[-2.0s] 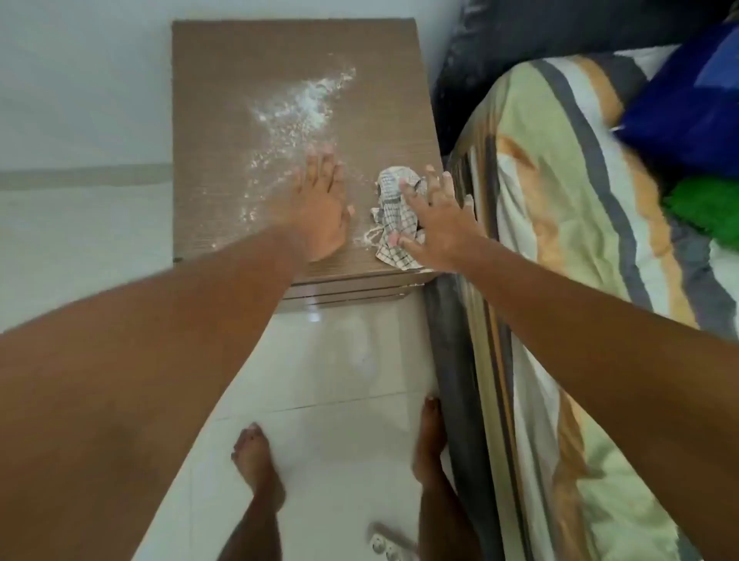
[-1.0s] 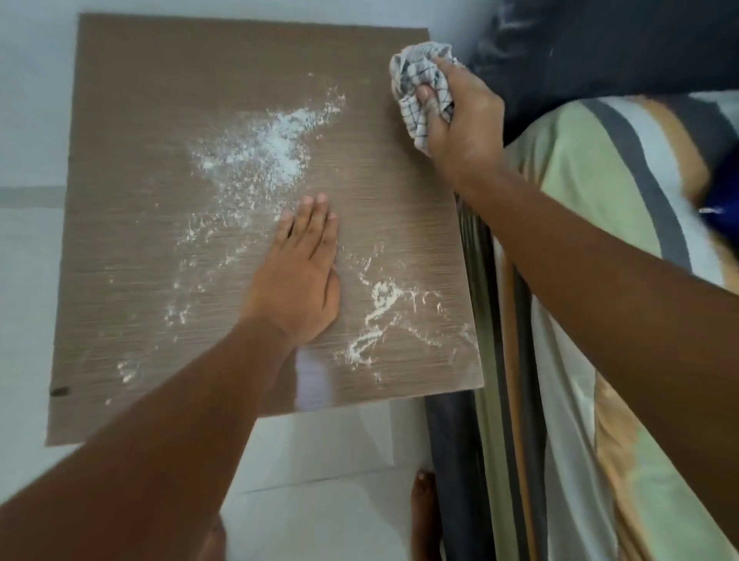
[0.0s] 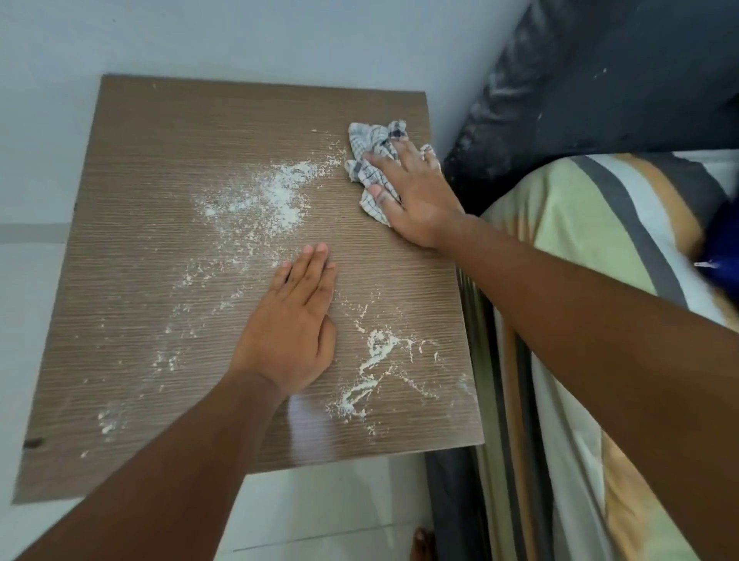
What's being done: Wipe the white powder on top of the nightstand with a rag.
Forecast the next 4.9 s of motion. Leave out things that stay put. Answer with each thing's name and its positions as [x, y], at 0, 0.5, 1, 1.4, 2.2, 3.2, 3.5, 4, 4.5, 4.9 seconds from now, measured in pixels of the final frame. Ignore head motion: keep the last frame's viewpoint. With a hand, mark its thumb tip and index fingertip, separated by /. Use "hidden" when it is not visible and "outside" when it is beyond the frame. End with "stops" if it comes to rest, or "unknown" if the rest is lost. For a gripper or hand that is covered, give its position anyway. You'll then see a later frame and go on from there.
white checkered rag: [386, 168] [397, 299] [406, 419] [392, 491] [384, 155] [323, 185] [323, 261] [339, 410] [316, 507] [268, 270]
left hand: [328, 307]/[329, 262] [326, 307]/[330, 259] [324, 314]/[329, 263] [320, 314]/[328, 265] [187, 195]/[178, 160] [193, 198]/[198, 160] [191, 201]/[195, 162] [185, 209]/[191, 171] [188, 208]/[192, 169] [170, 203]/[176, 164]
right hand: [375, 185]/[370, 153] [395, 318]/[381, 282] [411, 448]/[395, 414] [410, 514]/[380, 496] [393, 155]/[398, 124] [308, 200]/[297, 169] [312, 280]/[297, 247] [327, 436]/[307, 393] [339, 510]/[284, 513] [288, 295]/[266, 250]

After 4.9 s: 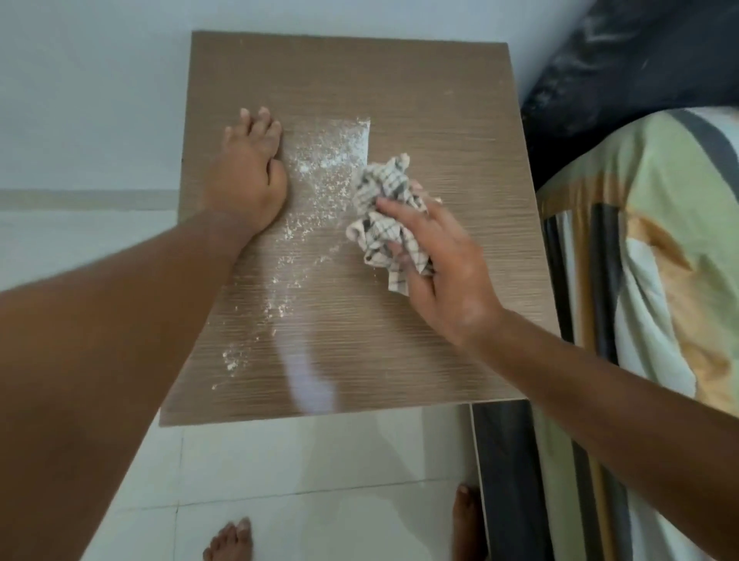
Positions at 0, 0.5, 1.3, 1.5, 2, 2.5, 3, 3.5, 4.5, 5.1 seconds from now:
white checkered rag: [386, 220] [451, 67] [348, 164] [347, 214] [343, 338] [347, 407] [317, 169] [342, 60] [281, 209] [270, 364]
left hand: [272, 159]/[271, 122] [269, 154]/[264, 118] [270, 150]/[266, 113] [269, 150]/[265, 113] [269, 155]/[265, 117] [255, 163]/[260, 124] [219, 159]/[224, 123] [222, 149]/[225, 113] [212, 150]/[223, 120] [204, 148]/[204, 120]
right hand: [400, 246]/[383, 201] [429, 61]/[461, 31] [333, 178]/[318, 143] [333, 233]/[317, 199] [333, 371]/[314, 328] [369, 419]/[322, 417] [338, 194]/[327, 137] [313, 59]/[330, 30] [265, 231]/[253, 198] [263, 396]/[242, 360]

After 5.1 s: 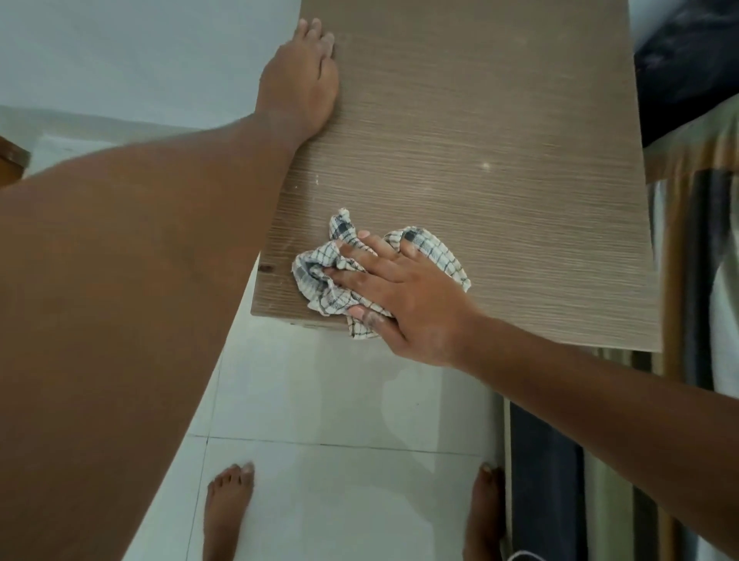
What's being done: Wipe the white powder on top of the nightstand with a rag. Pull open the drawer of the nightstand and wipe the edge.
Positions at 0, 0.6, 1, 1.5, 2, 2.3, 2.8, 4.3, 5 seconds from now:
white checkered rag: [364, 273] [318, 365] outside outside [330, 53] [322, 119] [305, 251] [432, 384] [357, 374]
brown wooden drawer: hidden hidden hidden hidden hidden [387, 340] [387, 340] [403, 354] [424, 375]
left hand: [324, 52]/[321, 29] [287, 71]/[312, 86] [285, 64]/[305, 56] [285, 59]/[301, 44] [284, 71]/[301, 80] [278, 132]/[300, 139] [260, 246]/[284, 246] [266, 326]/[283, 315] [265, 344]/[273, 321]
right hand: [355, 302]/[334, 267] [359, 369]/[322, 355] outside outside [315, 68]/[308, 36] [308, 138]/[296, 101] [287, 281]/[276, 244] [427, 403]/[453, 397] [368, 388]/[386, 381]

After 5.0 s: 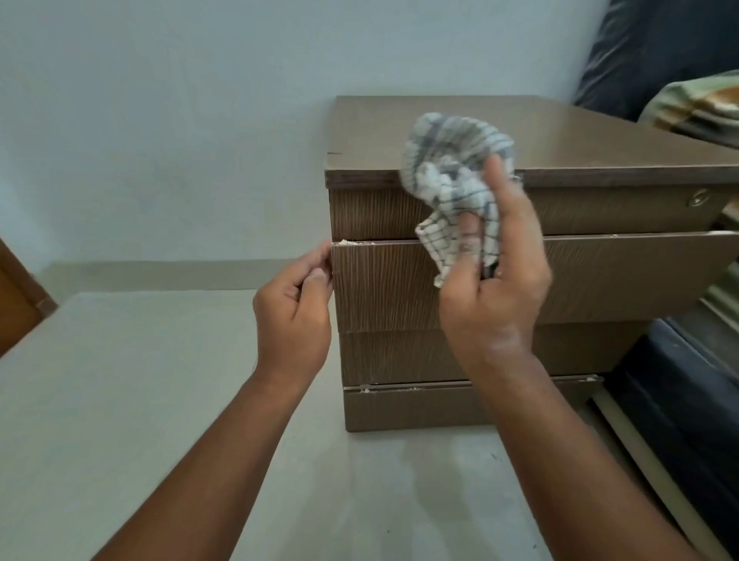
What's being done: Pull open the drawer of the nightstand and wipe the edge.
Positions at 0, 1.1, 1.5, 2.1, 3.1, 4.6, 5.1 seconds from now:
white checkered rag: [455, 187] [526, 239] [628, 237] outside [531, 164] [444, 310] [372, 346]
brown wooden drawer: [531, 281] [512, 286] [511, 282] [509, 277] [505, 281] stops
brown wooden drawer: [456, 355] [456, 355] [456, 355] [456, 355] [456, 355] [505, 366] [500, 367]
right hand: [474, 222]/[495, 169] [538, 241]/[531, 228] unknown

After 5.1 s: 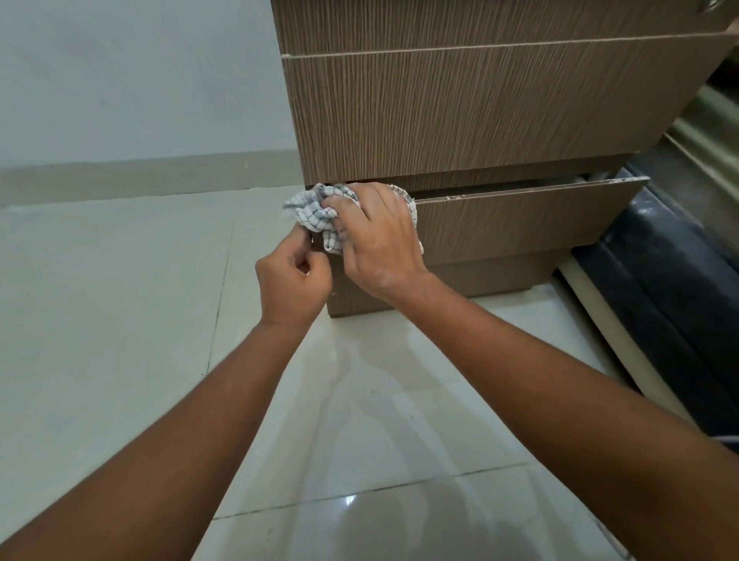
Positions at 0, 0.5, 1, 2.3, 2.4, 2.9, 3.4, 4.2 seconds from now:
white checkered rag: [342, 214] [489, 196] [600, 182] [345, 223] [347, 228] [472, 205] [583, 185] [471, 248]
brown wooden drawer: [476, 228] [463, 230] [470, 227] [461, 220] stops
left hand: [309, 257]/[321, 242] [314, 233]/[304, 205] [322, 231]/[310, 199] [299, 243]/[296, 193] [303, 240]/[296, 190] [318, 242]/[319, 188] [316, 244]/[316, 190] [318, 281]/[320, 269]
right hand: [350, 226]/[339, 202] [499, 202]/[495, 185] [614, 177]/[604, 174] [354, 250]/[337, 221] [356, 249]/[333, 223] [457, 229]/[466, 195] [547, 224]/[583, 174] [471, 280]/[486, 240]

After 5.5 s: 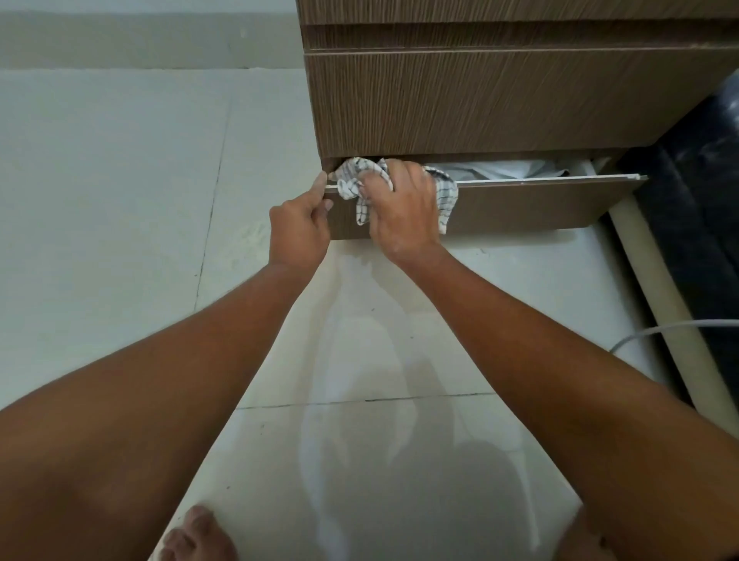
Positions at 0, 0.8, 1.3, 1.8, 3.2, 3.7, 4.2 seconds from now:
white checkered rag: [387, 189] [606, 177] [672, 187] [480, 168] [489, 195] [531, 222] [569, 246]
brown wooden drawer: [479, 208] [464, 209] [460, 203] [458, 191] stops
left hand: [320, 201]/[321, 175] [327, 201]/[330, 179] [331, 198]/[312, 170] [324, 181]/[312, 148] [336, 212]/[337, 154] unknown
right hand: [375, 190]/[372, 182] [604, 183]/[602, 173] [687, 203]/[704, 179] [487, 184]/[484, 162] [478, 230]/[467, 186] unknown

